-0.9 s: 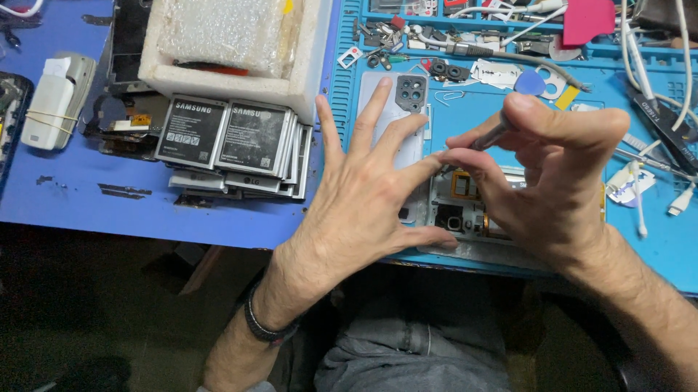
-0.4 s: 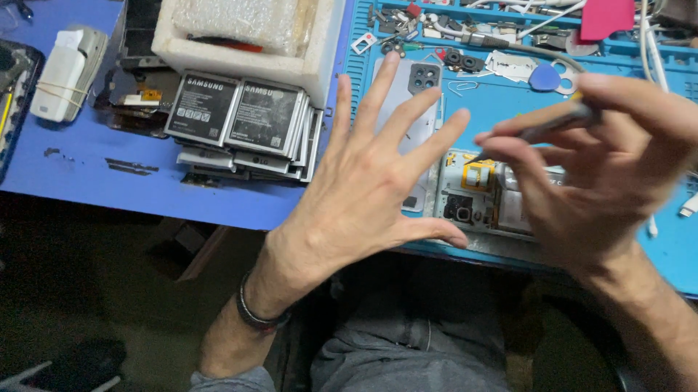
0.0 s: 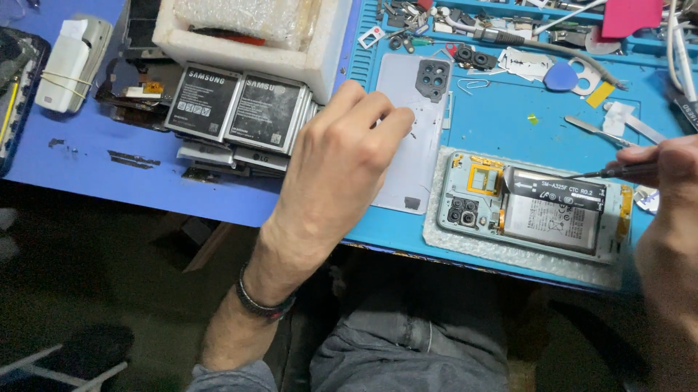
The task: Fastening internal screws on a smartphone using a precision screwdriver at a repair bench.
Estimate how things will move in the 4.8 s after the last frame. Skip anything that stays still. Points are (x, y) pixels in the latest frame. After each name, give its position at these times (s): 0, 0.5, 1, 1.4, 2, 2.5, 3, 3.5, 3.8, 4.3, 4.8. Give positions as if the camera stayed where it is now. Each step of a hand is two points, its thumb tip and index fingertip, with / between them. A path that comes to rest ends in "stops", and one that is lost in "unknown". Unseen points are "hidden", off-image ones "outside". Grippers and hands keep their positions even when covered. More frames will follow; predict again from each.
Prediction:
dark precision screwdriver with silver cap: (638, 170) (646, 176) (697, 171) (695, 171) (666, 146) (593, 125) (587, 126) (524, 120) (509, 123) (492, 123) (506, 123)
tiny dark screw: hidden hidden hidden hidden hidden (484, 153) (484, 154) (466, 152) (455, 157) stops
left hand: (382, 120)/(394, 130) (396, 106)/(399, 135) (402, 106)/(403, 132) (396, 103)/(406, 122) (470, 131)/(469, 147) (482, 150)/(469, 156) (484, 153)/(469, 158) (471, 156)/(459, 157) (489, 198)/(457, 164) (490, 217)/(456, 140) (459, 247)/(446, 154)
right hand: (687, 140)/(640, 163) (655, 145)/(634, 165) (658, 156)/outside (659, 151)/outside (645, 124)/(657, 110) (561, 95)/(571, 122) (562, 93)/(554, 131) (510, 117)/(609, 66) (492, 120)/(589, 84) (510, 115)/(556, 82) (473, 129)/(570, 84)

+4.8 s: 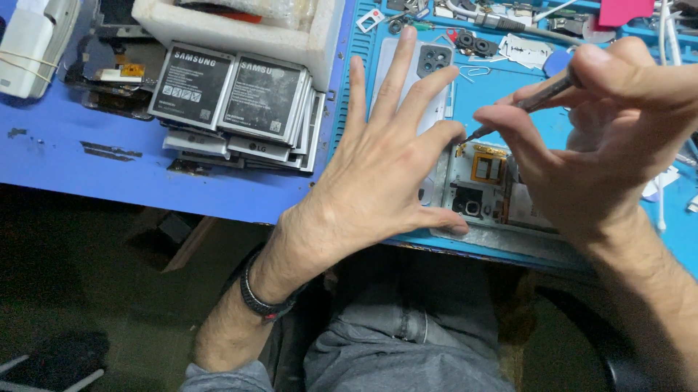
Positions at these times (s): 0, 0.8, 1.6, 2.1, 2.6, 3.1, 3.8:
dark precision screwdriver with silver cap: (521, 108) (521, 102) (517, 99) (518, 100) (511, 103) (588, 100) (635, 144)
left hand: (464, 236)/(453, 141) (466, 240)/(456, 142) (465, 240)/(456, 139) (463, 239)/(456, 136) (465, 239)/(454, 138) (456, 157)/(445, 69) (385, 107)/(402, 126)
right hand: (484, 114)/(594, 65) (487, 109)/(589, 58) (498, 106)/(584, 55) (488, 112)/(583, 53) (481, 116)/(578, 66) (559, 87)/(590, 82) (668, 115)/(646, 122)

